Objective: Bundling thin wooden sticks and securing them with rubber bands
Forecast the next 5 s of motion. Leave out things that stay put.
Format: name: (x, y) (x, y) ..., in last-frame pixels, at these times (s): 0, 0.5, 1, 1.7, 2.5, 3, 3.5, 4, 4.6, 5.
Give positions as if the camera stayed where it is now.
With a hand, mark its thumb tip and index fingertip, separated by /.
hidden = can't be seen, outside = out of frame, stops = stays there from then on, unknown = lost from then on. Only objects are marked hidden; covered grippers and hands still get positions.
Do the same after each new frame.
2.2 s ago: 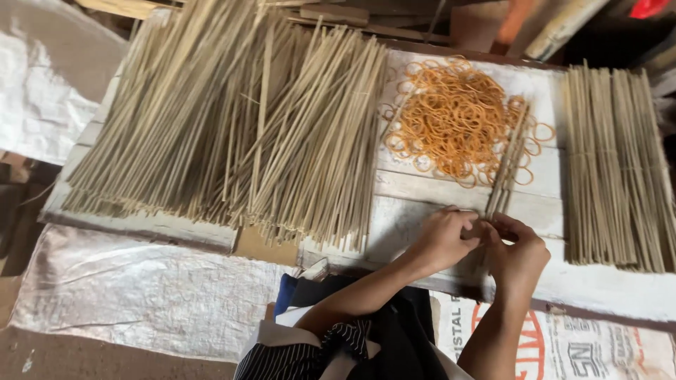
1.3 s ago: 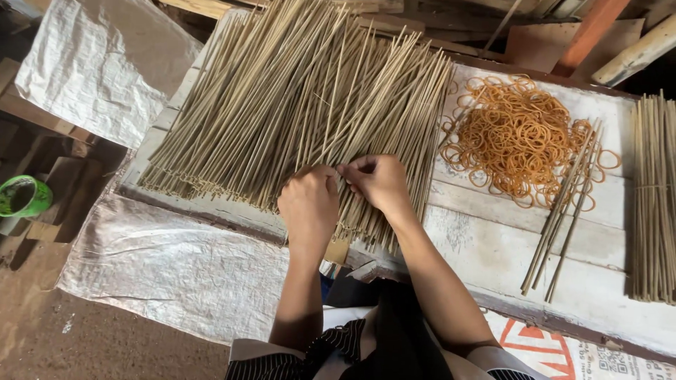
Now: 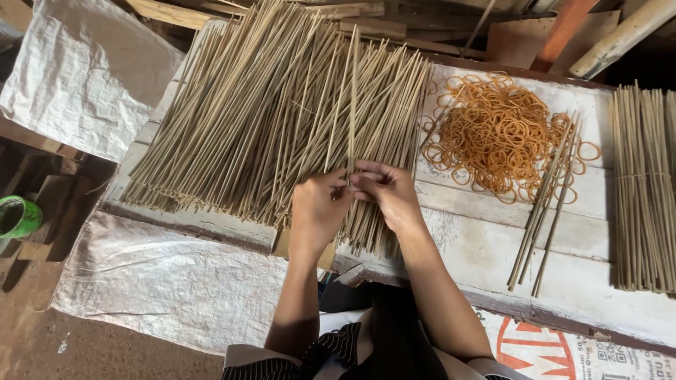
pair of thin wooden sticks: (352, 125) (497, 163) (548, 208) hidden hidden hidden hidden hidden hidden hidden
pair of thin wooden sticks: hidden hidden hidden hidden (317, 111) (320, 117) (333, 139) (389, 116) (496, 156) (545, 209)
left hand: (352, 195)/(348, 176) (472, 239)/(478, 219) (532, 265)/(535, 244) (320, 185)/(310, 172) (310, 188)/(312, 175) (313, 190)/(314, 178) (308, 167)/(317, 155) (290, 157)/(293, 149) (478, 222)/(484, 208) (536, 255)/(539, 243)
right hand: (355, 178)/(357, 165) (474, 233)/(482, 216) (539, 260)/(546, 250) (340, 187)/(337, 178) (314, 178)/(315, 165) (328, 171)/(327, 169) (328, 176)/(325, 176) (370, 168)/(372, 164) (474, 228)/(484, 209) (534, 256)/(536, 245)

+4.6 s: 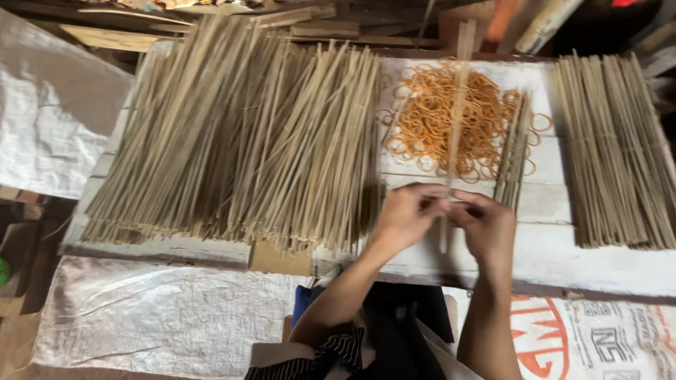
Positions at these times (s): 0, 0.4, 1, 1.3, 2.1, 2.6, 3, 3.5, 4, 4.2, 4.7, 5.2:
pair of thin wooden sticks: (455, 137) (510, 182) hidden hidden hidden hidden hidden hidden hidden hidden hidden hidden
pair of thin wooden sticks: hidden hidden hidden hidden (356, 110) (506, 188) (509, 183) hidden hidden hidden hidden hidden
pair of thin wooden sticks: hidden hidden hidden hidden hidden hidden hidden hidden hidden (314, 134) (329, 122) (485, 164)
left hand: (447, 204)/(450, 189) (507, 228)/(509, 216) (316, 181)/(318, 178) (273, 190)/(271, 185) (344, 186)/(342, 181) (492, 234)/(495, 228) (482, 229)/(481, 224) (297, 194)/(291, 187) (299, 196)/(298, 197) (312, 197)/(299, 201) (312, 192)/(311, 183) (480, 230)/(475, 219)
right hand: (446, 210)/(453, 191) (507, 229)/(508, 218) (366, 193)/(367, 185) (293, 188)/(287, 180) (350, 187)/(361, 165) (496, 238)/(505, 227) (496, 229)/(508, 219) (343, 196)/(343, 188) (303, 182)/(303, 172) (304, 180)/(305, 170) (315, 177)/(323, 167) (475, 215)/(485, 204)

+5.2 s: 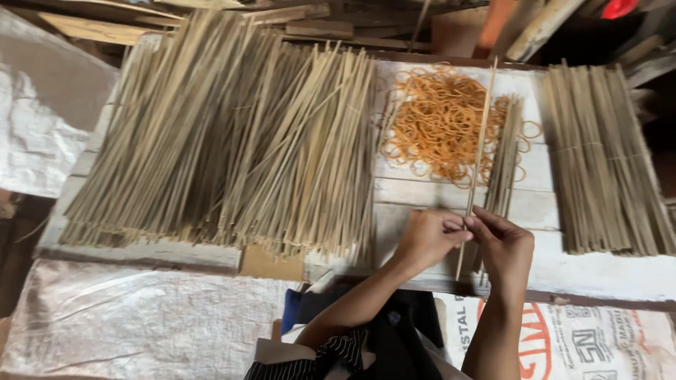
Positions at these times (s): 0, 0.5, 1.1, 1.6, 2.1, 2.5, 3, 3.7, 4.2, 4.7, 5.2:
pair of thin wooden sticks: (477, 169) (497, 186) hidden hidden hidden hidden hidden hidden hidden hidden hidden
pair of thin wooden sticks: hidden hidden hidden hidden hidden hidden (298, 113) (306, 124) (336, 116) (423, 124) (496, 189)
left hand: (472, 235)/(468, 224) (481, 240)/(477, 220) (268, 192)/(266, 183) (269, 202)/(271, 193) (270, 199)/(269, 196) (278, 194)/(277, 197) (263, 186)/(265, 179) (259, 168)/(249, 163) (243, 156)/(227, 156) (407, 222)/(406, 200) (484, 241)/(481, 215)
right hand: (467, 220)/(477, 208) (483, 224)/(492, 215) (310, 190)/(304, 181) (288, 192)/(283, 181) (293, 195)/(286, 183) (303, 189)/(293, 180) (275, 178)/(270, 172) (303, 164)/(309, 161) (336, 154)/(339, 153) (410, 197)/(416, 190) (487, 222)/(493, 217)

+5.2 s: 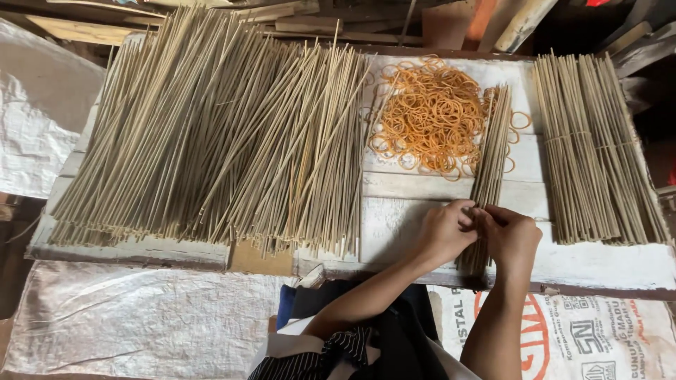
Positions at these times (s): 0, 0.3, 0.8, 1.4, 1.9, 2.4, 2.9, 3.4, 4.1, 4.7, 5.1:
pair of thin wooden sticks: hidden hidden hidden (298, 110) (303, 102) (342, 100) (493, 174) hidden hidden hidden hidden
pair of thin wooden sticks: hidden hidden hidden hidden hidden hidden hidden hidden (330, 133) (337, 112) (386, 117)
left hand: (477, 232)/(474, 206) (451, 223)/(449, 203) (279, 191)/(274, 182) (272, 188)/(275, 183) (300, 185)/(299, 179) (335, 196)/(336, 187) (477, 240)/(474, 229) (437, 221)/(431, 211) (299, 201)/(302, 194) (304, 184)/(305, 181) (372, 199)/(374, 192)
right hand: (480, 213)/(487, 208) (468, 202)/(475, 196) (311, 177)/(313, 174) (296, 181)/(301, 164) (305, 165)/(311, 154) (338, 169)/(345, 155) (477, 219)/(488, 210) (445, 204)/(451, 197) (308, 186)/(307, 176) (321, 178)/(329, 161) (377, 193)/(381, 172)

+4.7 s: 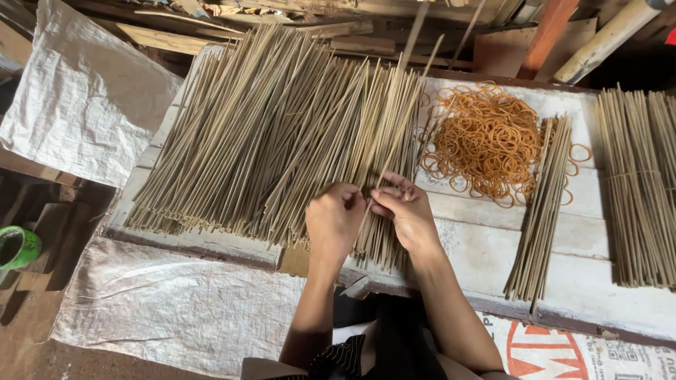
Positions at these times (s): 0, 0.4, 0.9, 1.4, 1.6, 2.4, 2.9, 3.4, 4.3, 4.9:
pair of thin wooden sticks: (396, 132) (447, 141) (545, 214) hidden hidden hidden hidden hidden hidden hidden
pair of thin wooden sticks: hidden hidden hidden hidden hidden (378, 161) (394, 165) (479, 159) hidden hidden
left hand: (358, 198)/(359, 195) (427, 220)/(429, 213) (531, 273)/(526, 262) (412, 216)/(404, 214) (369, 222)/(360, 215) (368, 215)/(368, 201) (404, 235)/(397, 212) (460, 250)/(460, 226) (424, 225)/(424, 214) (374, 221)/(371, 218)
right hand: (374, 194)/(382, 177) (429, 214)/(434, 194) (526, 259)/(538, 251) (438, 229)/(441, 219) (391, 211)/(389, 203) (370, 207)/(378, 195) (395, 212)/(396, 197) (454, 231)/(463, 213) (461, 233)/(464, 222) (387, 214)/(381, 207)

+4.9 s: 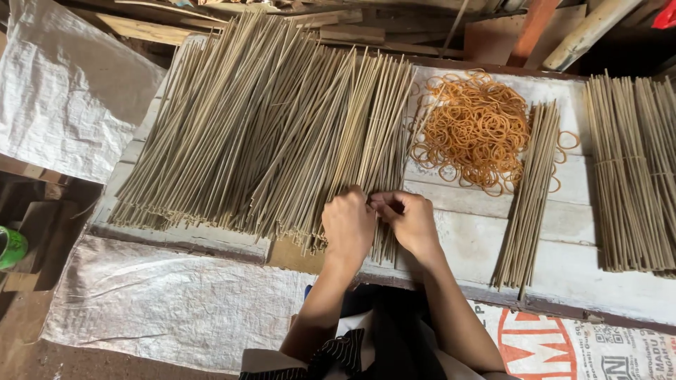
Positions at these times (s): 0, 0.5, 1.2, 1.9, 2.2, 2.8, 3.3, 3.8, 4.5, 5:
pair of thin wooden sticks: (380, 153) (380, 152) (450, 127) (533, 202) hidden hidden hidden hidden hidden hidden
pair of thin wooden sticks: hidden hidden hidden hidden hidden hidden hidden (376, 151) (380, 153) (540, 186)
left hand: (366, 211)/(362, 208) (372, 209)/(360, 202) (425, 217)/(428, 204) (509, 250)/(511, 233) (409, 216)/(412, 206) (365, 206)/(360, 190) (374, 204)/(359, 185) (364, 203)/(358, 184) (383, 221)/(376, 197) (522, 242)/(525, 223)
right hand: (378, 203)/(373, 197) (380, 202)/(375, 195) (429, 209)/(429, 193) (519, 241)/(529, 234) (436, 219)/(441, 211) (377, 201)/(370, 191) (380, 200)/(372, 188) (377, 197)/(372, 189) (378, 207)/(377, 193) (522, 232)/(532, 224)

